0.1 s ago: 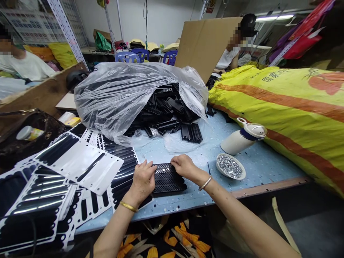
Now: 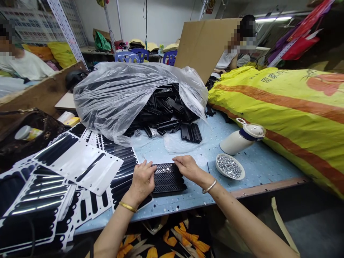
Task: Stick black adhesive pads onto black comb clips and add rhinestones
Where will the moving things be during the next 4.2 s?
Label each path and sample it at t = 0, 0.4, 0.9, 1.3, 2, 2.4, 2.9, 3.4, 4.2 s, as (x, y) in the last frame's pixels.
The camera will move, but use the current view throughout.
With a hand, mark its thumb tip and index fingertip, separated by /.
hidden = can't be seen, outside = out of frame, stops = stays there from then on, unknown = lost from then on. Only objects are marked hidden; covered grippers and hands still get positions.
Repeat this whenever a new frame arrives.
black perforated comb clip: (164, 166) (166, 165) (166, 165) (166, 165) (167, 165) (169, 165) (163, 165) (161, 158) (164, 165)
left hand: (151, 172)/(158, 168) (151, 171)/(157, 168) (151, 171)/(157, 168) (151, 171)/(157, 168) (154, 166)/(157, 168) (156, 171)/(159, 174) (149, 162)/(151, 165) (150, 160)/(150, 159) (150, 163)/(154, 163)
right hand: (175, 162)/(171, 163) (183, 176)/(171, 165) (189, 178)/(178, 165) (183, 172)/(177, 167) (178, 169)/(176, 170) (182, 164)/(180, 167) (174, 159)/(176, 164) (174, 159)/(173, 155) (177, 159)/(181, 167)

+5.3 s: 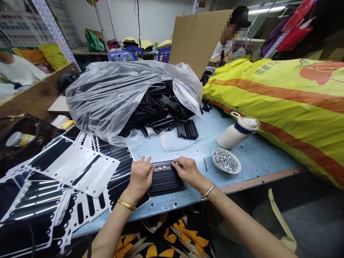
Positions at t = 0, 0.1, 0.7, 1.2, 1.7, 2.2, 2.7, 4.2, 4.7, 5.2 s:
left hand: (151, 168)/(154, 170) (150, 166)/(153, 168) (144, 173)/(154, 164) (145, 174)/(153, 165) (145, 174)/(153, 165) (145, 175)/(153, 165) (139, 175)/(150, 165) (139, 173)/(150, 165) (150, 177)/(161, 167) (149, 178)/(159, 169)
right hand: (173, 164)/(171, 165) (173, 163)/(170, 163) (181, 167)/(172, 160) (186, 175)/(173, 161) (187, 175)/(173, 161) (185, 174)/(173, 162) (185, 174)/(173, 161) (181, 170)/(172, 161) (178, 175)/(164, 169) (182, 175)/(169, 166)

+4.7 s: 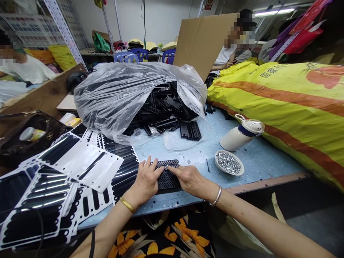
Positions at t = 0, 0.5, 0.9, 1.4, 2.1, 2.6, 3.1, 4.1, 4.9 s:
left hand: (153, 176)/(164, 167) (152, 177)/(162, 168) (151, 178)/(161, 169) (151, 178)/(161, 168) (151, 178)/(161, 168) (151, 179)/(162, 168) (146, 179)/(157, 169) (140, 179)/(153, 170) (162, 168)/(164, 170)
right hand: (180, 175)/(167, 168) (184, 175)/(172, 166) (186, 180)/(173, 166) (191, 180)/(178, 167) (187, 178)/(177, 165) (196, 174)/(178, 166) (191, 177)/(177, 165) (189, 176)/(177, 165) (170, 167)/(166, 169)

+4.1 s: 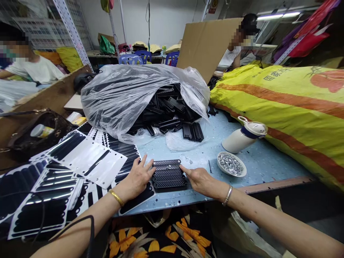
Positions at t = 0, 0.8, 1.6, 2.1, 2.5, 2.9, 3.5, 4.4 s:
left hand: (144, 177)/(156, 169) (165, 168)/(167, 170) (156, 171)/(161, 170) (152, 180)/(162, 171) (151, 180)/(162, 172) (153, 178)/(162, 173) (152, 176)/(159, 170) (150, 187)/(156, 174)
right hand: (191, 176)/(179, 165) (173, 167)/(169, 169) (182, 174)/(176, 169) (189, 186)/(175, 172) (195, 186)/(181, 172) (192, 183)/(181, 171) (193, 183)/(181, 171) (195, 186)/(181, 171)

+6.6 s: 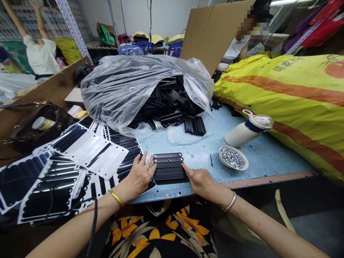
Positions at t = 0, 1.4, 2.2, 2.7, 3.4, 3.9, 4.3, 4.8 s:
left hand: (145, 174)/(156, 164) (151, 166)/(157, 165) (151, 170)/(158, 166) (147, 173)/(157, 166) (146, 172)/(157, 168) (165, 160)/(169, 161) (162, 163)/(165, 167) (159, 170)/(162, 173)
right hand: (194, 176)/(182, 164) (193, 176)/(182, 164) (193, 176)/(182, 164) (193, 176)/(182, 164) (191, 175)/(181, 164) (173, 162)/(173, 164) (181, 162)/(178, 164) (182, 171)/(178, 170)

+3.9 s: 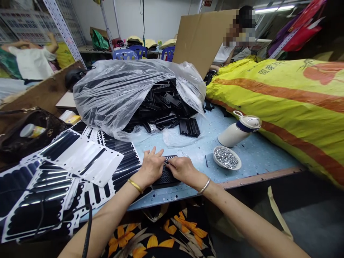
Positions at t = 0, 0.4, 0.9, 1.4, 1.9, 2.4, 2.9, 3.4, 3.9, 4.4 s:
left hand: (161, 162)/(164, 163) (158, 166)/(161, 170) (154, 173)/(157, 176) (147, 181)/(157, 175) (147, 183)/(158, 173) (145, 185)/(158, 173) (145, 186)/(157, 173) (144, 186)/(157, 173) (140, 186)/(153, 174) (143, 180)/(149, 176)
right hand: (168, 164)/(169, 167) (176, 164)/(173, 166) (177, 173)/(174, 172) (186, 179)/(177, 171) (185, 183)/(175, 173) (194, 185)/(179, 173) (192, 179)/(178, 173) (188, 178)/(177, 175) (187, 179)/(178, 172) (225, 156)/(221, 158)

